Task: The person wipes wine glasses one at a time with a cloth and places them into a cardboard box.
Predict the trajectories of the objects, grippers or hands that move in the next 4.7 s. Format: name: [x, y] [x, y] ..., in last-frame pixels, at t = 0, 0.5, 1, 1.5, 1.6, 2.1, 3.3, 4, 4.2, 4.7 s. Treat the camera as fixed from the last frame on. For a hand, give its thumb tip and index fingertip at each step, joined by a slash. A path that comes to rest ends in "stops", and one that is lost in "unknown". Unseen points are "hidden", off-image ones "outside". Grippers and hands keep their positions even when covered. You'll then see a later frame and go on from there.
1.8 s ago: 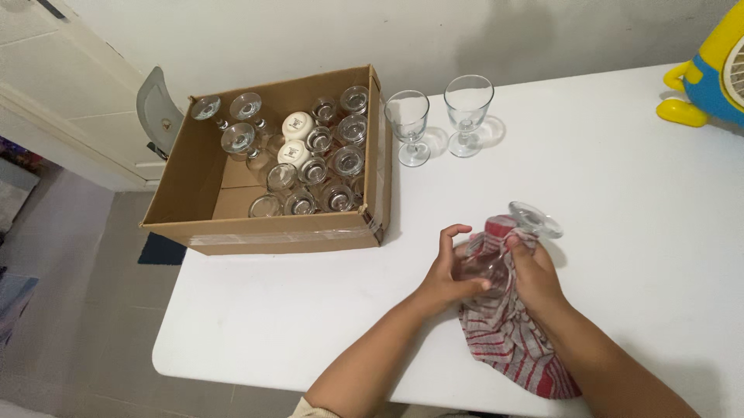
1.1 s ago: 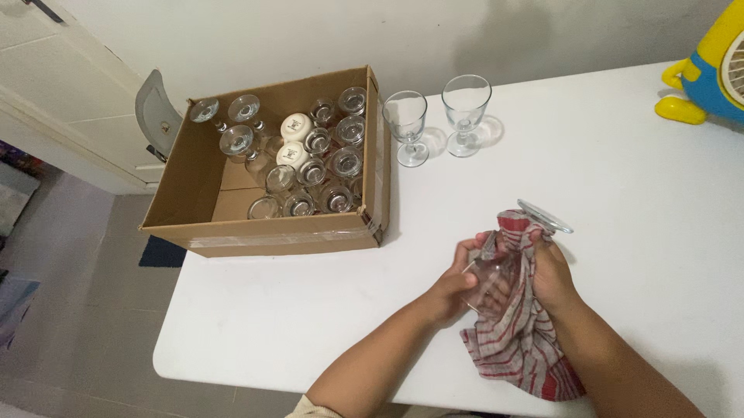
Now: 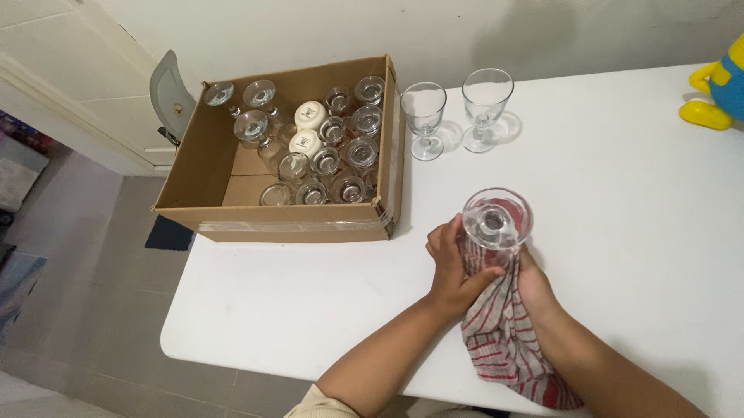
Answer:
clear stemmed wine glass: [494, 235] [464, 229] [461, 263] [431, 206] [382, 150] [352, 98] [376, 123] [240, 137] stops
red and grey striped cloth: [506, 325] [499, 318] [504, 319] [546, 312] [562, 318] [642, 352] [654, 352] [530, 295] [511, 285] [502, 276]
left hand: [501, 270]/[456, 216] [497, 260]/[479, 222] [500, 281]/[460, 231] [470, 218]/[425, 180] [426, 163]/[385, 128] [370, 115]/[356, 91] [375, 142]/[367, 130] outside outside outside
right hand: [514, 238]/[480, 234] [503, 247]/[481, 251] [514, 235]/[491, 242] [571, 247]/[553, 251] [600, 251]/[583, 253] [682, 303]/[656, 312] [643, 293]/[611, 307] [554, 241]/[527, 258] [525, 230]/[505, 242] [514, 225]/[496, 240]

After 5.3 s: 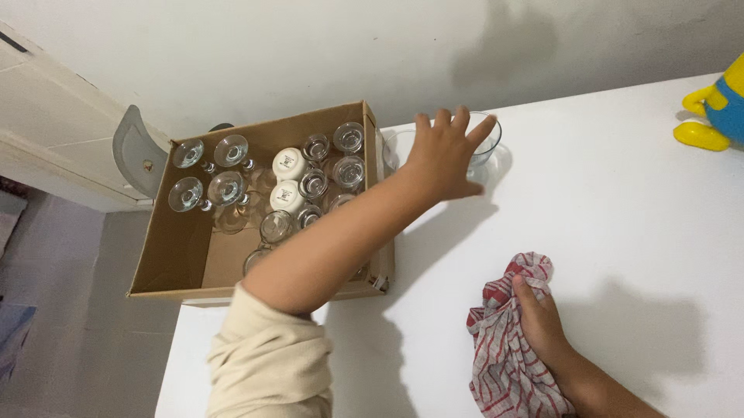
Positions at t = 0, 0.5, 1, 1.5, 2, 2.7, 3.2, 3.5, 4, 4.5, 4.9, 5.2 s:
clear stemmed wine glass: [479, 149] [479, 158] [520, 243] [493, 325] [498, 346] [484, 356] [480, 341] [471, 328] [494, 329] [483, 308] [498, 304] [491, 299]
red and grey striped cloth: [509, 343] [505, 347] [531, 338] [519, 398] [516, 402] outside [515, 411] [513, 412] [526, 388] [510, 390] [524, 379] [516, 389]
left hand: [476, 194]/[493, 115] [484, 167]/[484, 121] [523, 247]/[531, 178] [490, 283]/[481, 267] [488, 298]/[520, 299] [462, 307]/[479, 288] [465, 318]/[469, 287] [462, 301]/[469, 278] [497, 331]/[499, 290] [462, 286]/[493, 264] [480, 285]/[514, 280] [467, 277]/[498, 270]
right hand: [519, 276]/[501, 285] [516, 278]/[498, 292] [602, 286]/[564, 260] [490, 343]/[500, 296] [504, 324]/[492, 323] [478, 361]/[488, 318] [482, 289]/[486, 284] [465, 317]/[489, 276] [543, 274]/[532, 295] [476, 312]/[497, 270] [525, 266]/[525, 255] [480, 309]/[490, 270]

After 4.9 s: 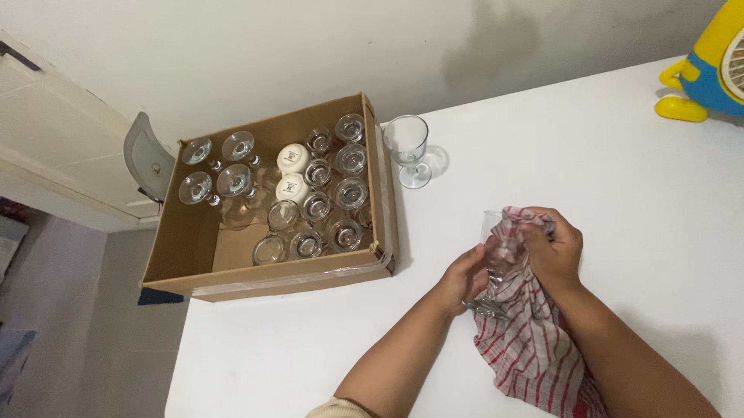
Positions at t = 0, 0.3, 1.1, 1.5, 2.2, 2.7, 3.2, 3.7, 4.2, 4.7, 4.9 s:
clear stemmed wine glass: [500, 259] [493, 251] [498, 258] [501, 262] [491, 262] [496, 251] [505, 262] [484, 251] [497, 260] [497, 258] [503, 261]
left hand: [482, 240]/[513, 238] [470, 234]/[498, 229] [485, 247]/[498, 235] [478, 238]/[513, 245] [470, 234]/[500, 224] [476, 236]/[492, 233] [479, 244]/[507, 244] [456, 236]/[487, 228] [467, 242]/[508, 253] [469, 235]/[500, 238] [477, 239]/[504, 246]
right hand: [523, 222]/[522, 212] [483, 259]/[490, 223] [506, 241]/[521, 206] [491, 261]/[526, 212] [483, 262]/[490, 229] [524, 233]/[505, 223] [523, 245]/[529, 213] [489, 257]/[500, 212] [526, 234]/[521, 207] [498, 256]/[524, 208] [529, 229]/[524, 218]

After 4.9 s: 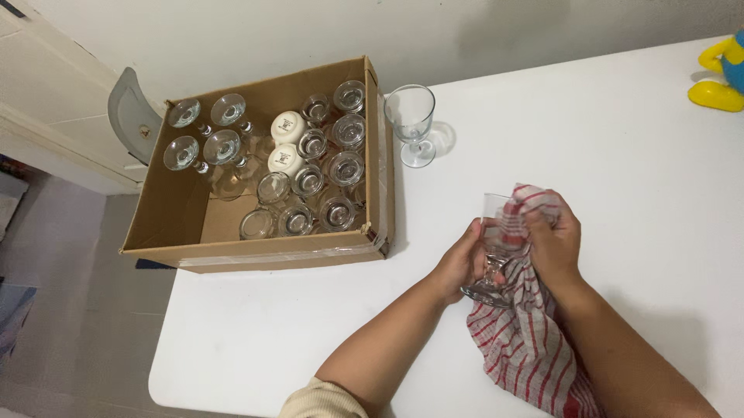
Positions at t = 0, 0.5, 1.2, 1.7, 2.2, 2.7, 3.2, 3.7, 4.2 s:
clear stemmed wine glass: [499, 244] [491, 243] [481, 235] [489, 243] [490, 241] [482, 237] [498, 244] [483, 231] [493, 237]
left hand: [473, 219]/[502, 227] [467, 218]/[506, 221] [456, 214]/[496, 211] [460, 219]/[506, 226] [459, 217]/[500, 218] [468, 219]/[498, 222] [476, 224]/[504, 225] [459, 214]/[480, 201] [476, 222]/[503, 225]
right hand: [529, 211]/[526, 199] [476, 254]/[521, 184] [478, 249]/[466, 221] [531, 207]/[518, 177] [478, 248]/[516, 190] [512, 213]/[508, 186] [509, 219]/[519, 199] [471, 242]/[506, 187] [526, 206]/[513, 199]

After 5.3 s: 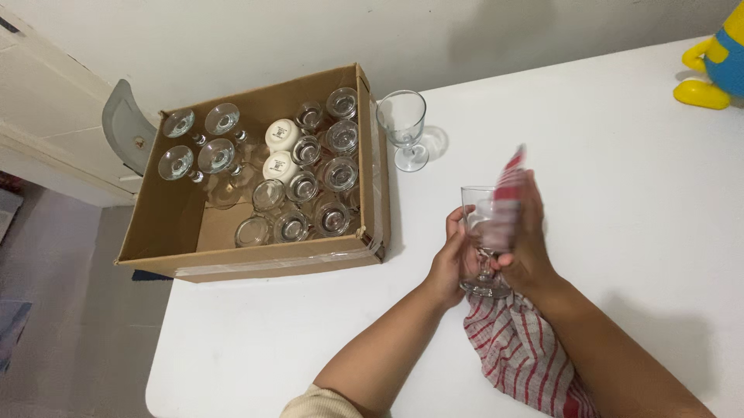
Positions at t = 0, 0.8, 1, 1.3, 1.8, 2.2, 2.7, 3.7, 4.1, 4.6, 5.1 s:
clear stemmed wine glass: [485, 236] [484, 227] [496, 233] [492, 230] [478, 224] [479, 224] [495, 232] [553, 200] [478, 230] stops
red and grey striped cloth: [511, 318] [517, 319] [519, 315] [531, 304] [549, 309] [544, 324] [558, 242] [563, 263] [536, 235] [543, 271] [527, 256]
left hand: [460, 223]/[476, 210] [472, 230]/[468, 201] [486, 240]/[483, 207] [481, 239]/[472, 205] [467, 233]/[456, 203] [469, 236]/[456, 204] [491, 248]/[474, 210] [467, 239]/[473, 208] [452, 222]/[464, 208] [450, 221]/[457, 207] [453, 221]/[457, 209]
right hand: [503, 245]/[484, 215] [489, 224]/[506, 183] [514, 217]/[515, 190] [565, 187]/[557, 173] [639, 268]/[637, 240] [510, 297]/[540, 233] [562, 222]/[584, 198] [555, 235]/[574, 224] [502, 277]/[492, 263] [531, 271]/[527, 250] [513, 272]/[493, 243]

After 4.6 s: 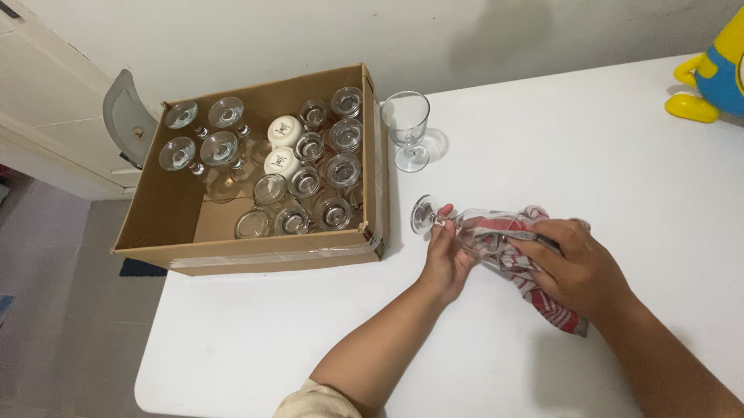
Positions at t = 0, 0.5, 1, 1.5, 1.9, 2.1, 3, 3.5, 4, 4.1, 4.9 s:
clear stemmed wine glass: [477, 229] [473, 226] [484, 232] [488, 224] [478, 226] [481, 231] [474, 239] [474, 240] [478, 244] [478, 246] [482, 237]
red and grey striped cloth: [537, 269] [521, 255] [521, 285] [516, 294] [515, 294] [514, 301] [510, 310] [509, 314] [512, 318] [513, 318] [516, 309]
left hand: [447, 219]/[454, 207] [450, 219]/[454, 209] [469, 231]/[465, 222] [468, 232]/[480, 215] [477, 239]/[481, 215] [480, 247]/[479, 208] [483, 249]/[477, 230] [483, 251]/[474, 233] [487, 256]/[480, 238] [486, 256]/[478, 238] [488, 255]/[479, 219]
right hand: [525, 269]/[522, 249] [507, 271]/[489, 241] [498, 278]/[494, 243] [500, 267]/[495, 236] [500, 274]/[489, 240] [504, 273]/[496, 237] [497, 283]/[489, 240] [488, 290]/[488, 234] [490, 288]/[482, 248] [490, 285]/[483, 251] [497, 271]/[497, 251]

